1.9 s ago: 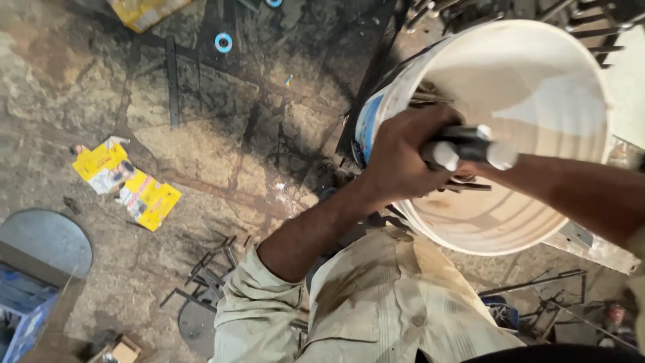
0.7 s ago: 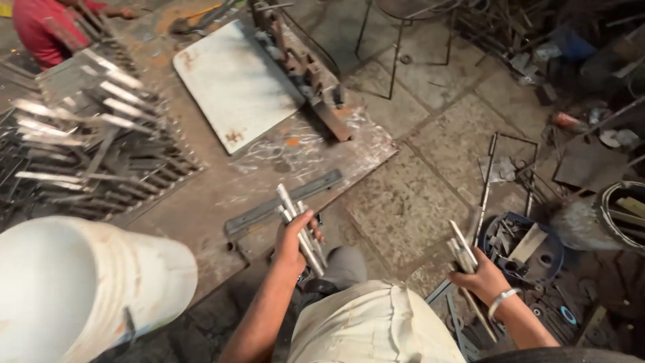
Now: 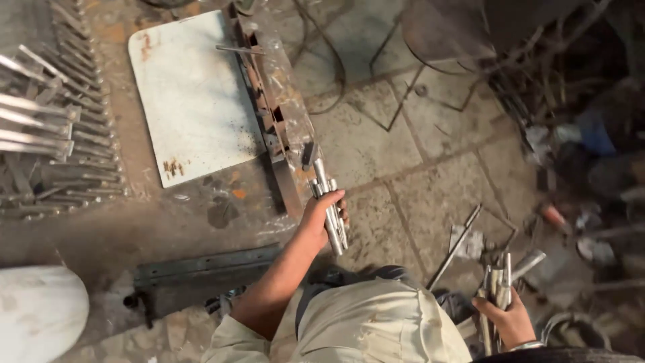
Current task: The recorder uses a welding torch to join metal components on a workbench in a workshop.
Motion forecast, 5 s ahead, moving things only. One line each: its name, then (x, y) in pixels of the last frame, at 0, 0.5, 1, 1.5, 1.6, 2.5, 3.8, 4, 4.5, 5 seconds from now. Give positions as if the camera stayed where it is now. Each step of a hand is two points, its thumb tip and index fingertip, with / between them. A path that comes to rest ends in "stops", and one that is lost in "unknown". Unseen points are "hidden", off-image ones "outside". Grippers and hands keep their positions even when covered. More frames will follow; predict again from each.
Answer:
bundle of short steel rods: (329, 207) (354, 163) (326, 8) outside outside outside outside stops
bundle of steel rods: (499, 290) (498, 124) (412, 1) outside outside outside outside outside outside outside
left hand: (338, 191)/(339, 195) (361, 146)/(362, 149) outside outside outside outside outside outside (263, 6)/(263, 15) outside
right hand: (477, 297)/(486, 287) (490, 139)/(488, 126) (413, 17)/(406, 1) outside outside outside outside outside outside outside

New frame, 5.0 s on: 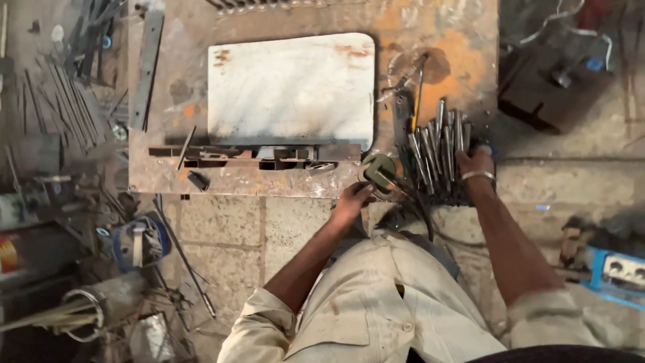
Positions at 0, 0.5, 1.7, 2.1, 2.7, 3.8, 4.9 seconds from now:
single steel rod: hidden (392, 188) (261, 159) (287, 151) (294, 155) (279, 146) (279, 147)
left hand: (369, 186)/(372, 185) (391, 179)/(398, 183) (271, 154)/(268, 141) (294, 151)/(289, 143) (307, 154)/(295, 152) (294, 154)/(288, 149) (290, 154)/(290, 142)
right hand: (455, 155)/(468, 159) (422, 209)/(421, 200) (464, 180)/(485, 165) (437, 199)/(454, 181) (384, 202)/(388, 185) (343, 210)/(354, 202) (314, 180)/(317, 169)

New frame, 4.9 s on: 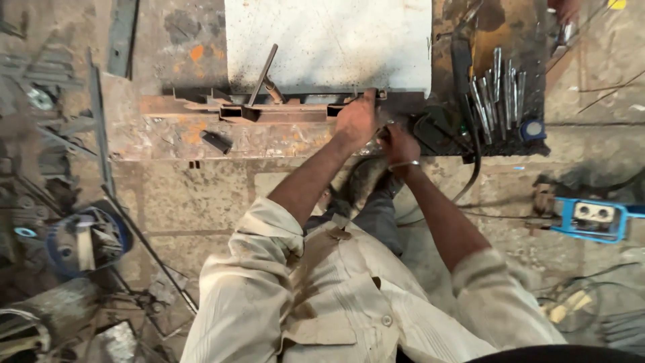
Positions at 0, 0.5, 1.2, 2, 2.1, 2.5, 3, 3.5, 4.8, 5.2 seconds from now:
small metal channel piece: (384, 126) (405, 121) (404, 107) (377, 97) (378, 101) (367, 95) (363, 91) (367, 84) (377, 71) (375, 69)
welding torch: (462, 61) (462, 61) (462, 61) (462, 61) (462, 61) (462, 61) (454, 50) (477, 70) (400, 139) (396, 136)
left hand: (374, 106)/(369, 93) (373, 110)/(373, 95) (371, 114)/(370, 102) (374, 113)/(365, 88) (375, 110)/(366, 89) (373, 103)/(362, 85) (383, 91)/(360, 79) (378, 92)/(367, 69) (387, 84)/(383, 48) (387, 83)/(380, 49)
right hand: (382, 140)/(386, 128) (411, 126)/(409, 116) (417, 104)/(416, 98) (372, 93)/(392, 89) (375, 97)/(391, 84) (373, 104)/(391, 72) (439, 74)/(468, 53) (474, 87)/(498, 73) (408, 148)/(409, 147) (401, 147)/(409, 150)

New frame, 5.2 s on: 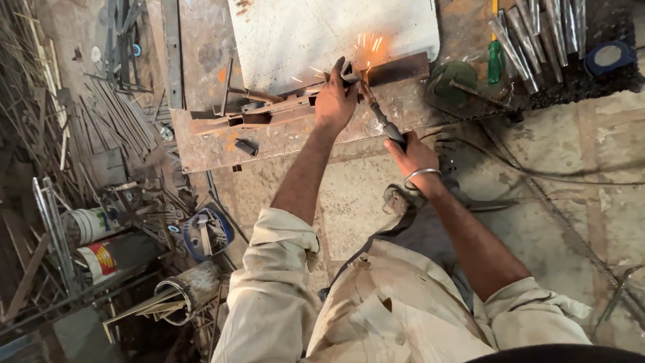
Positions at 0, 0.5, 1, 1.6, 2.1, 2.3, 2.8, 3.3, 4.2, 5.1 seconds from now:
welding torch: (391, 129) (390, 130) (393, 134) (434, 150) (511, 166) (537, 144) outside hidden (364, 160) (338, 181)
long yellow screwdriver with green handle: (495, 20) (495, 20) (495, 20) (495, 20) (495, 20) (495, 20) (495, 20) (495, 20) (495, 20) outside
left hand: (357, 85)/(340, 56) (359, 84)/(341, 56) (361, 86)/(343, 58) (356, 92)/(339, 63) (352, 169)/(349, 157) (344, 189)/(347, 179) (316, 187)/(323, 177) (353, 189)/(343, 157) (370, 176)/(351, 157) (336, 190)/(338, 190)
right hand: (386, 142)/(405, 141) (386, 144)/(408, 142) (387, 145)/(409, 144) (426, 167)/(450, 152) (502, 185)/(523, 174) (521, 165)/(548, 149) unknown

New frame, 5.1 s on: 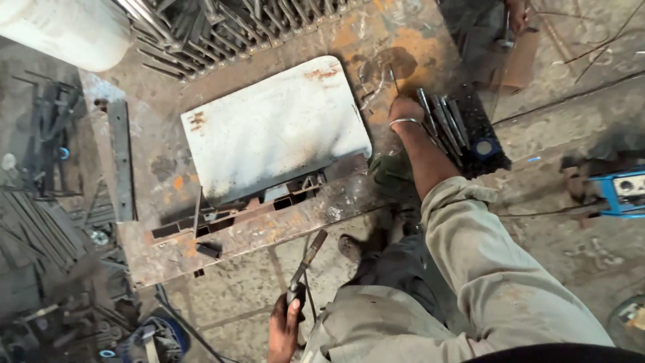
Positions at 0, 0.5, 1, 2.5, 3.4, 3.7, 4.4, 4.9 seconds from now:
welding torch: (296, 290) (292, 284) (302, 278) (343, 278) (348, 268) (349, 271) (351, 272) (326, 287)
long yellow screwdriver with green handle: (397, 91) (387, 94) (456, 94) (476, 222) (452, 208) (478, 217) (555, 183) (482, 169)
left hand: (296, 300)/(297, 298) (291, 291)/(288, 289) (304, 283)/(304, 281) (322, 271)/(351, 279) (326, 257)/(355, 263) (326, 260)/(358, 267) (336, 263)/(359, 268) (304, 276)/(329, 285)
right hand: (393, 110)/(396, 109) (391, 102)/(395, 99) (455, 99)/(446, 94) (412, 253)/(391, 251) (427, 226)/(408, 224) (441, 235)/(420, 223) (459, 228)/(432, 227) (456, 201)/(444, 200)

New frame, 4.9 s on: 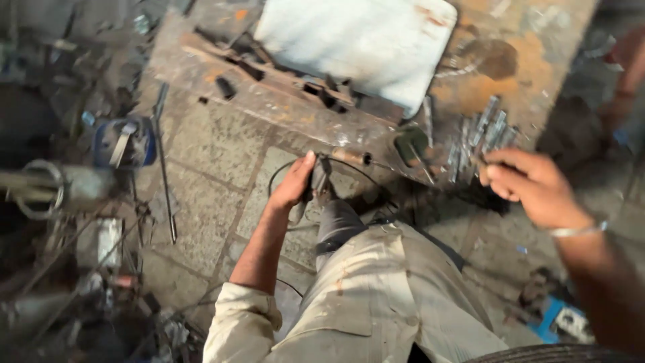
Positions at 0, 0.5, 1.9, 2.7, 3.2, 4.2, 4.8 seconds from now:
welding torch: (319, 176) (338, 165) (338, 153) (395, 133) (411, 136) (416, 151) (545, 208)
long yellow screwdriver with green handle: (524, 179) (610, 173) (455, 116) (450, 105) stops
left hand: (312, 154)/(322, 179) (347, 162)/(346, 172) (346, 158)/(334, 161) (402, 136)/(390, 131) (371, 165)/(377, 138) (364, 169)/(360, 162) (325, 181)/(320, 178)
right hand: (481, 186)/(471, 180) (591, 159)/(584, 138) (452, 120)/(455, 117) (391, 181)/(392, 159) (387, 154)/(384, 145) (394, 148)/(387, 151) (551, 197)/(528, 202)

